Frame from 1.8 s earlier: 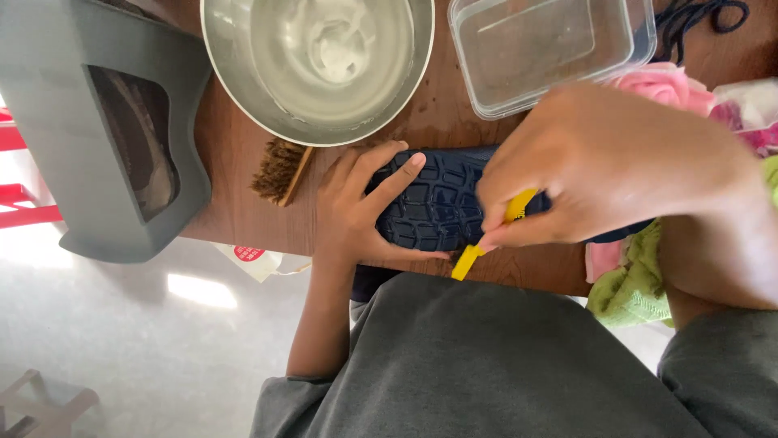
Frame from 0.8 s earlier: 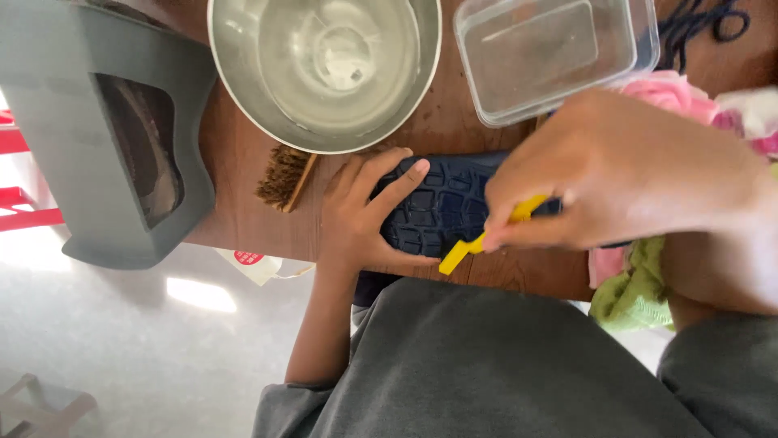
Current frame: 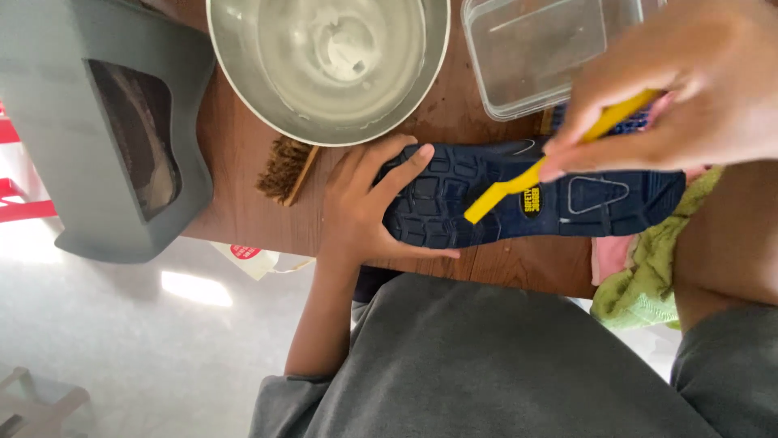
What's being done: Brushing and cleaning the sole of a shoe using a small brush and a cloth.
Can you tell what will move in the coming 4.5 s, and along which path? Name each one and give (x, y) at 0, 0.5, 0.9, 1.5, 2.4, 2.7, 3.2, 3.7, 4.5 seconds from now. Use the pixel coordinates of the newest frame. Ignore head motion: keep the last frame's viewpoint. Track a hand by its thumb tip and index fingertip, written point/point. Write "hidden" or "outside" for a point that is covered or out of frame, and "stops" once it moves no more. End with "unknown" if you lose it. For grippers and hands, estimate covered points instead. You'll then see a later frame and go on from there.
small yellow brush: (559, 156) (510, 220) (513, 224) (541, 146) (528, 178) (497, 182) (454, 217) (491, 226) (448, 236)
left hand: (465, 254)/(428, 152) (456, 259)/(429, 157) (463, 256)/(415, 144) (461, 255)/(419, 145) (460, 252)/(417, 145) (452, 255)/(400, 135) (447, 255)/(388, 150) (449, 260)/(393, 151) (448, 257)/(396, 152)
right hand: (554, 184)/(551, 158) (517, 232)/(517, 225) (508, 241)/(513, 238) (537, 165)/(542, 150) (516, 195)/(524, 177) (516, 182)/(497, 181) (451, 235)/(497, 245) (502, 229)/(551, 238) (441, 241)/(472, 242)

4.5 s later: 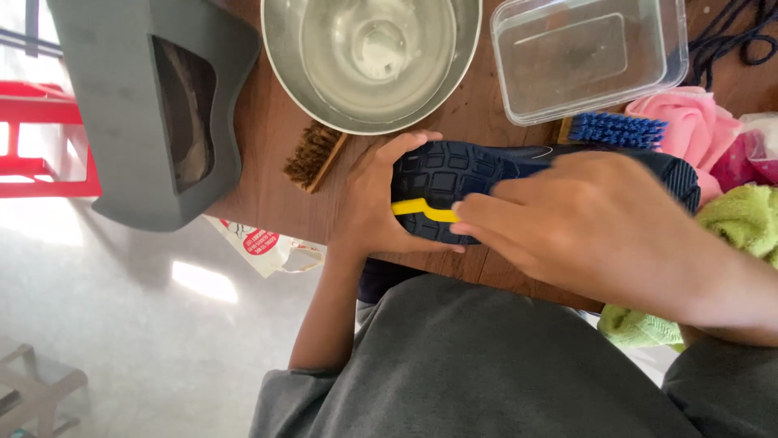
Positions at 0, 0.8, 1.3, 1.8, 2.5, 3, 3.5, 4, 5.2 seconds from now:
small yellow brush: (468, 218) (484, 99) (471, 45) (461, 76) (469, 59) (495, 72) (496, 169) (452, 172) (446, 196)
navy blue shoe: (537, 189) (544, 192) (519, 176) (516, 176) (514, 176) (519, 185) (524, 199) (514, 198) (522, 199)
left hand: (464, 248)/(424, 139) (479, 250)/(434, 162) (445, 238)/(407, 136) (447, 217)/(411, 145) (442, 213)/(410, 152) (455, 246)/(401, 142) (456, 261)/(404, 152) (448, 261)/(411, 151) (445, 258)/(409, 151)
right hand: (461, 222)/(491, 226) (517, 110)/(504, 84) (518, 77)/(492, 45) (484, 99)/(475, 80) (538, 56)/(495, 47) (509, 69)/(525, 51) (503, 180)/(513, 169) (474, 168)/(473, 171) (474, 190)/(461, 200)

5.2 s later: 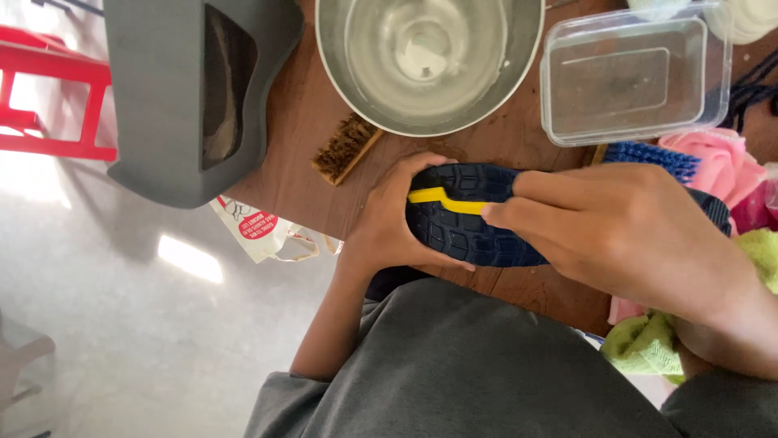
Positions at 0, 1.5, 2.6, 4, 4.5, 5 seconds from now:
small yellow brush: (486, 209) (517, 236) (489, 281) (489, 229) (542, 202) (529, 87)
navy blue shoe: (553, 219) (562, 220) (562, 218) (568, 211) (567, 218) (553, 204)
left hand: (467, 269)/(443, 158) (469, 274)/(431, 148) (464, 259)/(451, 162) (469, 256)/(453, 158) (470, 259)/(431, 149) (485, 262)/(445, 168)
right hand: (516, 207)/(501, 215) (572, 238)/(531, 241) (519, 299)/(507, 295) (497, 247)/(495, 240) (582, 241)/(582, 261) (563, 114)/(575, 90)

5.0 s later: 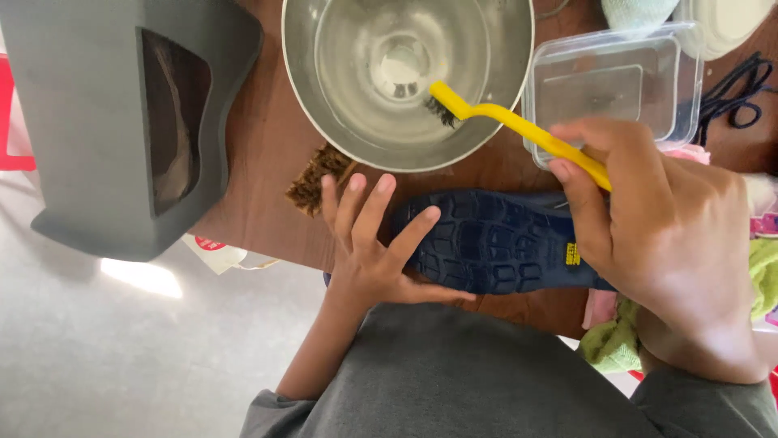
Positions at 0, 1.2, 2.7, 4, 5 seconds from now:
small yellow brush: (523, 127) (528, 107) (534, 233) (530, 264) (523, 275)
navy blue shoe: (547, 243) (539, 233) (549, 255) (557, 271) (550, 271)
left hand: (478, 299)/(436, 208) (479, 301)/(427, 220) (463, 307)/(440, 194) (460, 310)/(448, 207) (451, 314)/(431, 205)
right hand: (559, 158)/(569, 132) (634, 148)/(604, 95) (508, 228)/(512, 225) (493, 262)/(530, 251) (518, 297)/(524, 272)

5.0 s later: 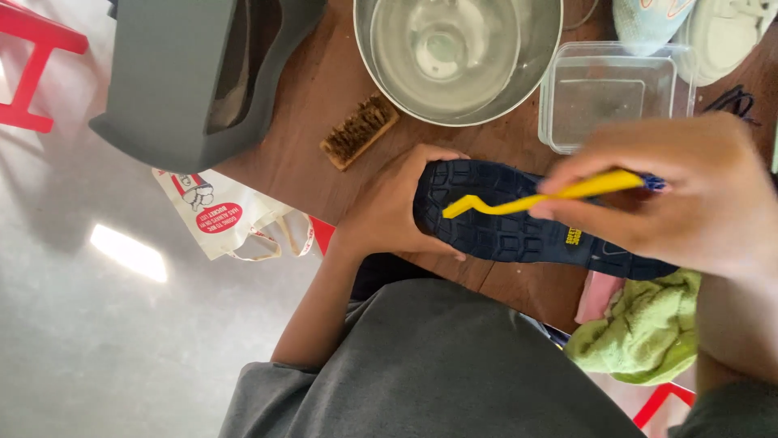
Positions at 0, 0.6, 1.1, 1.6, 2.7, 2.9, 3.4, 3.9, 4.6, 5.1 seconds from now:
small yellow brush: (545, 197) (496, 95) (467, 140) (502, 115) (464, 183) (480, 153) (486, 132) (451, 176) (483, 129) (482, 143)
navy blue shoe: (562, 221) (546, 218) (540, 220) (544, 214) (544, 222) (542, 219) (545, 220) stops
left hand: (464, 262)/(459, 157) (454, 253)/(452, 160) (454, 251)/(460, 168) (458, 256)/(461, 161) (459, 253)/(466, 171) (458, 254)/(466, 164) (454, 257)/(446, 158) (453, 262)/(437, 158) (454, 259)/(433, 181) (455, 258)/(436, 174)
right hand: (538, 218)/(546, 195) (487, 64)/(500, 69) (452, 131)/(460, 137) (490, 86)/(496, 107) (457, 181)/(455, 185) (469, 145)/(465, 151) (475, 116)/(474, 123) (443, 180)/(443, 181) (472, 113)/(468, 121) (469, 139)/(461, 138)

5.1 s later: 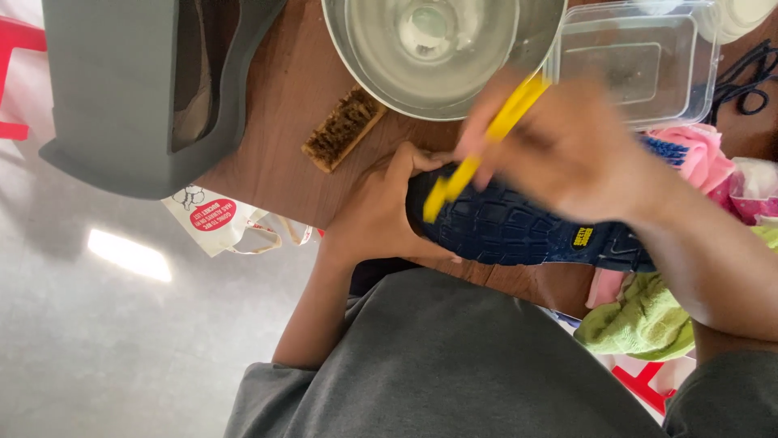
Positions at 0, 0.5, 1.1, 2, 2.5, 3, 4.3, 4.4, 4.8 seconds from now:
small yellow brush: (484, 148) (462, 166) (466, 179) (735, 178) (694, 172) (677, 177) (501, 85) (498, 87) (555, 95)
navy blue shoe: (559, 221) (558, 225) (557, 226) (577, 225) (578, 230) (588, 234) (586, 190) (585, 189) (570, 192)
left hand: (460, 263)/(433, 172) (456, 261)/(432, 170) (458, 263)/(434, 172) (478, 266)/(473, 164) (481, 202)/(472, 174) (477, 190)/(480, 173) (445, 161)/(464, 160) (436, 161)/(466, 156) (494, 255)/(468, 152)
right hand: (469, 144)/(460, 142) (445, 164)/(441, 158) (456, 177)/(457, 184) outside/(776, 189) (746, 189)/(748, 186) (688, 191)/(727, 177) (520, 108)/(513, 95) (513, 107)/(508, 96) (574, 108)/(590, 111)

